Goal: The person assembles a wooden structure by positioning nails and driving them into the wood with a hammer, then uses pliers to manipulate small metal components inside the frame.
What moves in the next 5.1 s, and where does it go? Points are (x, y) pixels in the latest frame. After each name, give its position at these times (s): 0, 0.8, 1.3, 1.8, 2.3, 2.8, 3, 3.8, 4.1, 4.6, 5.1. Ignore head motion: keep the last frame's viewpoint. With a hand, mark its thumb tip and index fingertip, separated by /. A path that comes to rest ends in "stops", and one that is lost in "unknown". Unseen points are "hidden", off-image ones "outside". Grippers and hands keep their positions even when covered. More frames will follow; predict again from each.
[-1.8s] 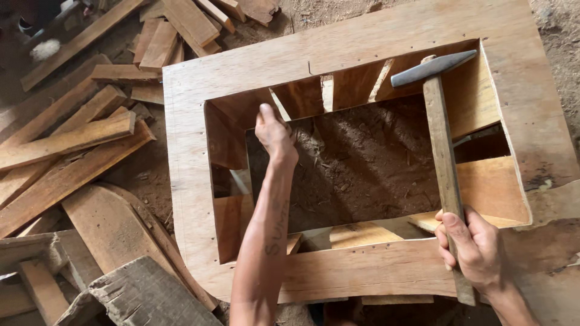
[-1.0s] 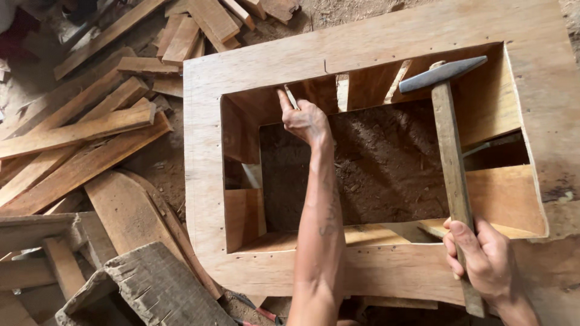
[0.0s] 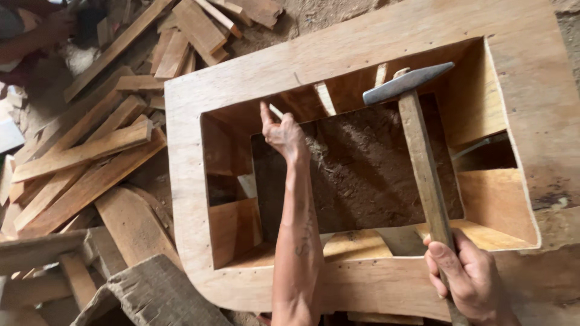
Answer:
hammer with wooden handle: (426, 177) (446, 169) (440, 169) (381, 122) (368, 105) (454, 80) (437, 100) (394, 149) (440, 186) (454, 184) (459, 184)
left hand: (287, 122)/(258, 106) (284, 119)/(269, 105) (269, 103)/(278, 103) (272, 102)/(280, 104) (271, 103)/(277, 103) (273, 104)/(278, 105) (271, 101)/(278, 102) (282, 130)/(297, 133) (300, 167)/(305, 171) (288, 156)/(298, 159) (267, 146)/(275, 161)
right hand: (437, 247)/(428, 247) (448, 249)/(437, 247) (443, 235)/(437, 238) (402, 185)/(414, 195) (388, 173)/(407, 179) (390, 180)/(409, 194) (373, 175)/(391, 185) (409, 213)/(424, 226) (451, 236)/(444, 246) (464, 239)/(452, 245) (462, 239)/(454, 242)

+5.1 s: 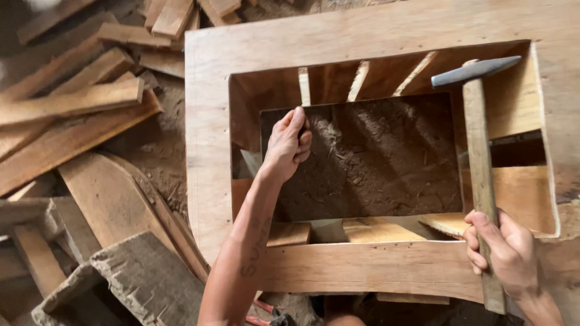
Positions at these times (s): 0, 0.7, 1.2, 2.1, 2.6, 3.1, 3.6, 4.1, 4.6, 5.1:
hammer with wooden handle: (480, 168) (478, 164) (480, 159) (473, 156) (427, 155) (368, 89) (372, 71) (451, 57) (542, 38) (387, 72)
handful of nails: (300, 136) (283, 112) (296, 105) hidden hidden hidden hidden (305, 148) (304, 138) (283, 114)
left hand: (299, 110)/(304, 128) (279, 94)/(291, 98) (294, 89)/(307, 97) (303, 59)/(302, 46) (315, 48)/(319, 37) (314, 50)/(316, 41) (307, 46)/(305, 34) (305, 136)/(309, 133) (299, 121)/(306, 128) (274, 99)/(285, 97)
right hand: (479, 217)/(467, 221) (483, 214)/(467, 219) (486, 211)/(470, 215) (490, 206)/(469, 213) (449, 214)/(452, 221) (398, 148)/(405, 151) (402, 140)/(416, 148) (442, 129)/(451, 133) (469, 119)/(456, 140) (406, 140)/(412, 150)

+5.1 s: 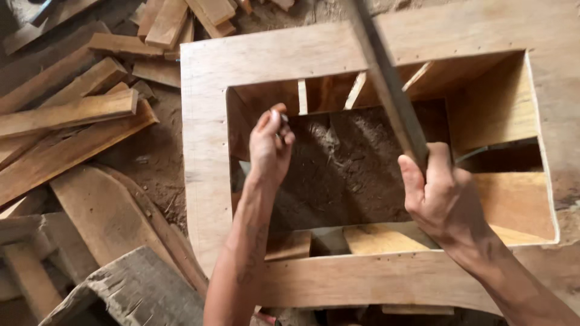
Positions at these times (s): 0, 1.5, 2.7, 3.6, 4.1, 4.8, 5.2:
hammer with wooden handle: (390, 91) (404, 97) hidden (390, 107) (413, 141) (408, 153) (405, 155)
handful of nails: (282, 127) hidden (266, 42) (214, 56) (182, 65) (201, 92) hidden
left hand: (273, 112)/(283, 110) (329, 64)/(326, 57) (274, 28)/(280, 45) (252, 20)/(264, 36) (166, 41)/(183, 40) (197, 69)/(202, 62) (204, 63)/(211, 57)
right hand: (410, 159)/(415, 168) (426, 159)/(440, 172) (491, 129)/(531, 135) (410, 166)/(426, 171) (422, 193)/(433, 210) (423, 210)/(434, 224) (418, 210)/(430, 226)

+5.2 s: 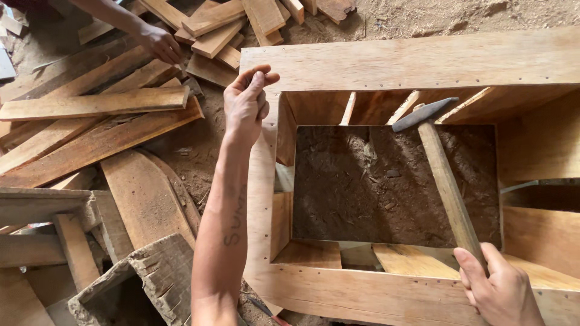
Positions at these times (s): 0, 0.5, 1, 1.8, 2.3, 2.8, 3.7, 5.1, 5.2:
hammer with wooden handle: (449, 190) (426, 179) (372, 137) (348, 99) (424, 122) (427, 190) (438, 208) stops
thin metal nail: hidden (279, 66) (286, 69) (286, 73) (285, 86) stops
left hand: (260, 72)/(267, 66) (281, 72)/(284, 64) (287, 72)/(292, 64) (286, 74)/(292, 66) (282, 81)/(287, 72) (219, 111)/(228, 110) (171, 111)/(192, 119) (353, 122)/(349, 121) (352, 123)/(346, 118)
right hand: (457, 251)/(468, 270) (437, 240)/(446, 250) (393, 191)/(403, 193) (374, 167)/(392, 171) (436, 193)/(442, 191) (436, 253)/(443, 252) (443, 273)/(436, 272) (446, 273)/(438, 274) (447, 274)/(439, 276)

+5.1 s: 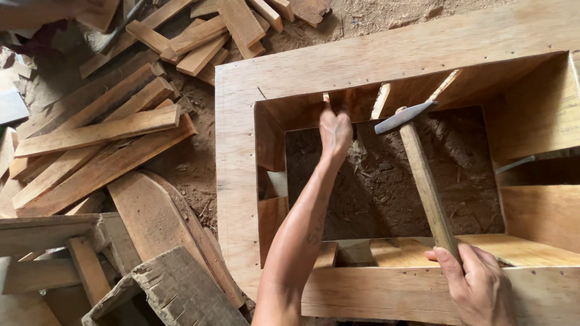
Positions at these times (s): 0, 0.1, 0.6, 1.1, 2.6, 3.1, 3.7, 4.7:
hammer with wooden handle: (428, 188) (428, 188) (433, 192) (577, 276) outside outside outside hidden
red-handled pliers: (275, 312) (275, 312) (275, 312) hidden (301, 312) outside (375, 273) (317, 160)
left hand: (340, 114)/(338, 114) (340, 116)/(335, 112) (330, 114)/(333, 116) (300, 186)/(316, 198) (303, 315)/(303, 308) outside outside/(364, 324) (254, 263)/(249, 258)
right hand: (442, 250)/(437, 253) (443, 251)/(439, 255) (446, 250)/(445, 257) outside outside outside (401, 292)/(379, 263) (323, 160)/(320, 152)

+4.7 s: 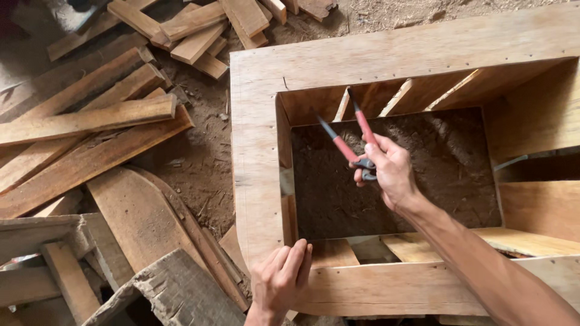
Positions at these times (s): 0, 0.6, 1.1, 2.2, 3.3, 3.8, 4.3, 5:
red-handled pliers: (356, 145) (372, 129) (382, 117) (393, 129) (403, 113) (388, 122) (386, 116) (379, 122)
right hand: (369, 144)/(361, 137) (370, 141)/(372, 118) (387, 132)/(381, 108) (400, 139)/(393, 113) (412, 112)/(403, 103) (398, 121)/(389, 114) (401, 113)/(393, 107) (393, 119)/(386, 113)

